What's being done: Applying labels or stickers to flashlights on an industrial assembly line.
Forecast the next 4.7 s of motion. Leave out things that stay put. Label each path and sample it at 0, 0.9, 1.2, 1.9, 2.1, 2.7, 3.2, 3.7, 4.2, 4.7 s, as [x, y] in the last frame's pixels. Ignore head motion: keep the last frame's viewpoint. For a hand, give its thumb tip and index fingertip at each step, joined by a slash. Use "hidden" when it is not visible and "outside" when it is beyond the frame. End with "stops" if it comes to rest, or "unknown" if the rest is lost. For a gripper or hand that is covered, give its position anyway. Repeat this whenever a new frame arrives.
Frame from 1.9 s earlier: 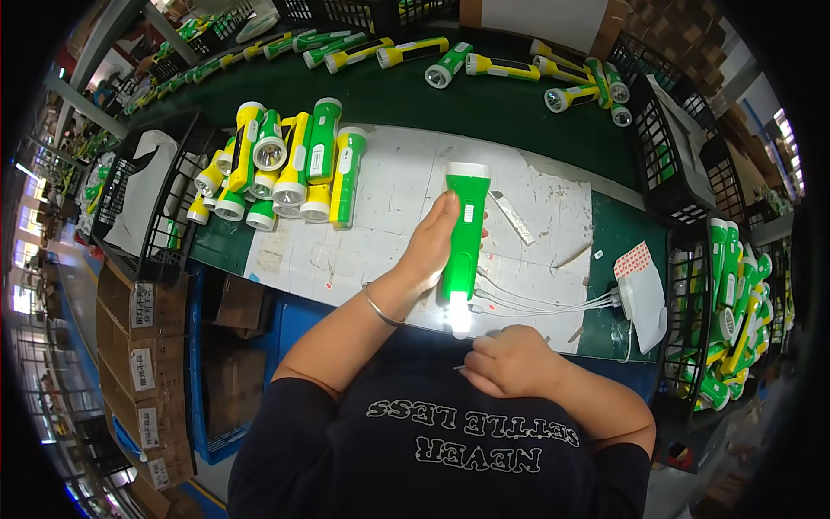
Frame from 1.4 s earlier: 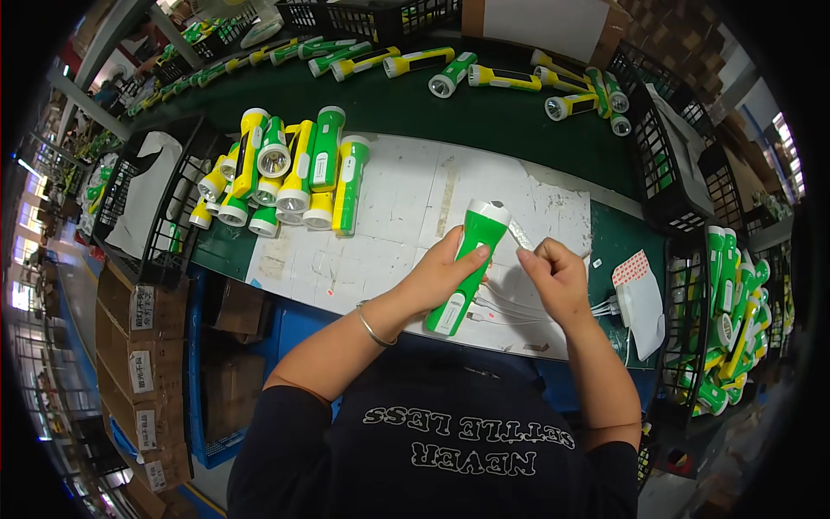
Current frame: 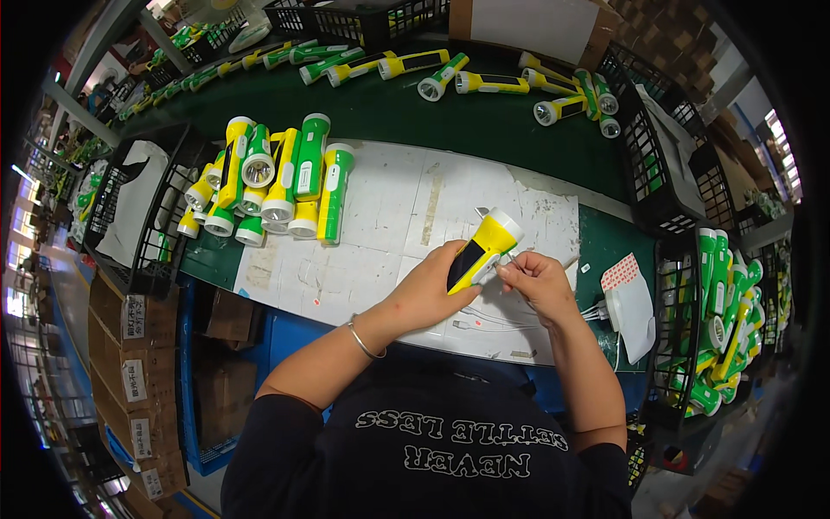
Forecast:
green and yellow flashlight: [477, 257] [529, 180] [672, 158] hidden hidden hidden hidden hidden hidden hidden
green and yellow flashlight: [559, 109] [559, 109] [559, 109] [547, 110] [518, 154] [467, 262] [467, 267] [460, 268] [458, 269] [469, 276]
white charging cable: [521, 285] [513, 308] stops
left hand: [476, 294]/[468, 250] [486, 245]/[481, 204] [462, 240]/[466, 220] [459, 236]/[462, 220] [466, 239]/[455, 183] [465, 239]/[483, 254] [467, 239]/[482, 253] [449, 230]/[474, 246] [471, 253]/[472, 250] [414, 300]/[426, 266]
right hand: [498, 273]/[501, 277] [535, 240]/[548, 226] [667, 169]/[682, 184] [527, 138]/[538, 121] [528, 193]/[520, 157] [523, 265]/[516, 242] [509, 291]/[507, 294] [465, 349]/[485, 349] [495, 275]/[522, 287] [523, 304]/[522, 246]

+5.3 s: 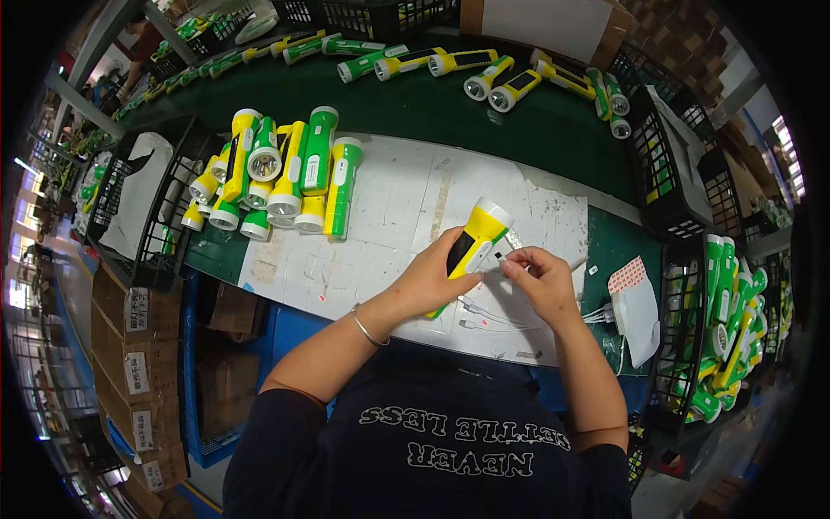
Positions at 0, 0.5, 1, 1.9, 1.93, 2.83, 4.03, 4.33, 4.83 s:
green and yellow flashlight: [468, 254] [490, 253] [567, 198] [693, 182] [693, 182] [693, 182] hidden hidden hidden
green and yellow flashlight: [616, 93] [616, 93] [616, 93] [618, 95] [616, 95] [563, 188] [480, 270] [483, 274] [475, 270]
white charging cable: [521, 283] [528, 290] [523, 314] stops
left hand: [479, 281]/[469, 236] [482, 279]/[479, 230] [538, 278]/[530, 200] [566, 352]/[601, 333] [575, 346]/[610, 329] [488, 509]/[510, 515] [486, 242]/[498, 253] [483, 249]/[498, 254] [482, 245]/[487, 241]
right hand: [502, 269]/[503, 266] [507, 268]/[506, 269] [551, 244]/[559, 223] [608, 113]/[625, 103] [609, 114]/[624, 104] [597, 254]/[597, 209] [512, 303]/[520, 303] [488, 314]/[497, 310] [468, 320]/[500, 323]

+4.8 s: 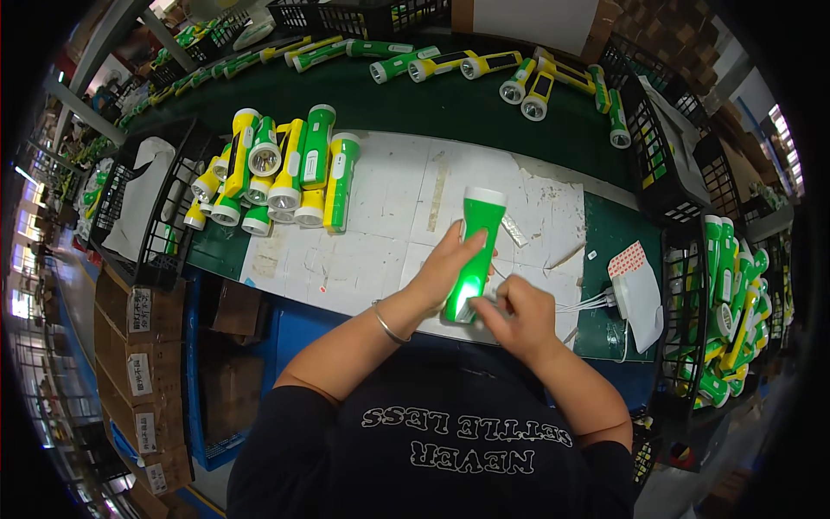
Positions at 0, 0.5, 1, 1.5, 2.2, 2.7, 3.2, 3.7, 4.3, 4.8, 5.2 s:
green and yellow flashlight: [473, 256] [481, 276] [473, 261] [479, 239] [497, 237] [506, 222] [677, 152] [672, 145] hidden hidden hidden
green and yellow flashlight: [538, 93] [538, 93] [538, 93] [538, 93] [538, 93] [538, 93] [538, 93] [567, 97] [488, 277] [475, 270] [483, 258]
white charging cable: [524, 301] [524, 301] [524, 301] [523, 276] [533, 275] [528, 288] [522, 302] stops
left hand: [479, 233]/[485, 230] [482, 299]/[480, 263] [461, 311]/[455, 269] [477, 282]/[465, 242] [480, 274]/[475, 224] [510, 257]/[499, 213] [477, 237]/[479, 205] [468, 223]/[473, 208] [502, 257]/[512, 257] [481, 234]/[501, 250] [490, 227]/[498, 238]
right hand: [468, 307]/[500, 309] [514, 286]/[520, 242] [507, 279]/[512, 241] [506, 261]/[505, 265] [512, 260]/[512, 269] [493, 288]/[504, 259] [672, 167]/[688, 178] [547, 140]/[554, 116] [513, 237]/[507, 209] [518, 279]/[515, 279] [496, 292]/[508, 294]

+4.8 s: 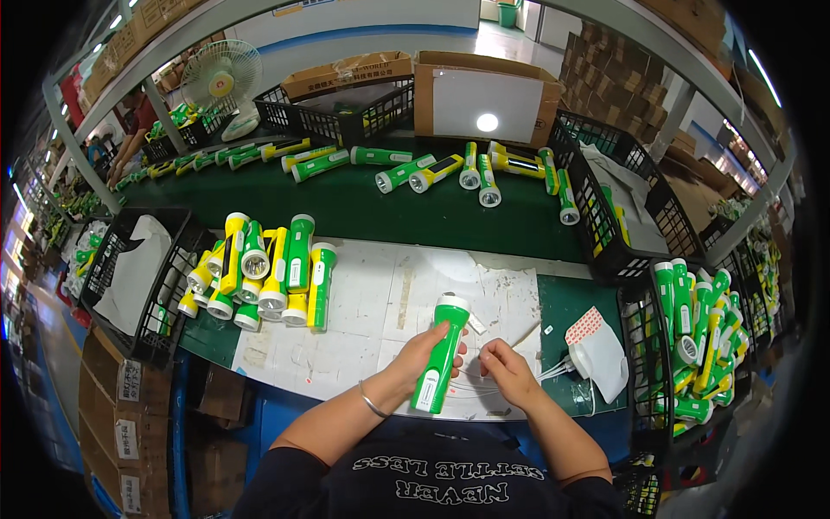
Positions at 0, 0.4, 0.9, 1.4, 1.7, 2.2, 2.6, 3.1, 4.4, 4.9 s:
green and yellow flashlight: [440, 354] [446, 343] [425, 337] [439, 350] [443, 348] [418, 350] [449, 331] [421, 317] [614, 208] [614, 208]
green and yellow flashlight: [567, 196] [567, 196] [567, 196] [567, 196] [567, 196] [567, 196] [567, 196] [567, 196] [564, 210] [460, 357]
white charging cable: [480, 387] [480, 387] [480, 387] [480, 387] [480, 387] [470, 365] [491, 350] [486, 369] stops
left hand: [444, 324]/[464, 335] [450, 317]/[459, 325] [407, 296]/[444, 318] [455, 362]/[447, 335] [391, 372]/[397, 346] [431, 362]/[421, 330] [453, 360]/[438, 316] [439, 326]/[422, 298] [443, 316]/[447, 302] [456, 342]/[480, 349]
right hand: [481, 357]/[479, 358] [460, 370]/[470, 371] [432, 423]/[451, 413] [472, 342]/[482, 318] [490, 361]/[492, 317] [446, 355]/[454, 344] [465, 344]/[467, 345] [462, 366]/[470, 357] [561, 236]/[565, 212] [490, 323]/[474, 295]

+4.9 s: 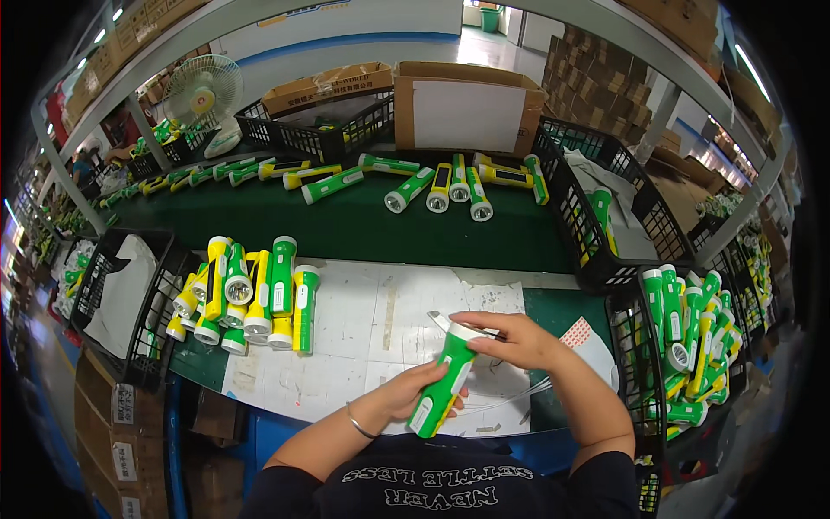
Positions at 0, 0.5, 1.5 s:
green and yellow flashlight: [445, 380] [426, 367] [420, 366]
left hand: [440, 366]/[465, 371] [424, 345]/[441, 353] [430, 351]/[431, 342]
right hand: [473, 348]/[456, 319] [470, 371]/[474, 365] [436, 374]/[466, 381]

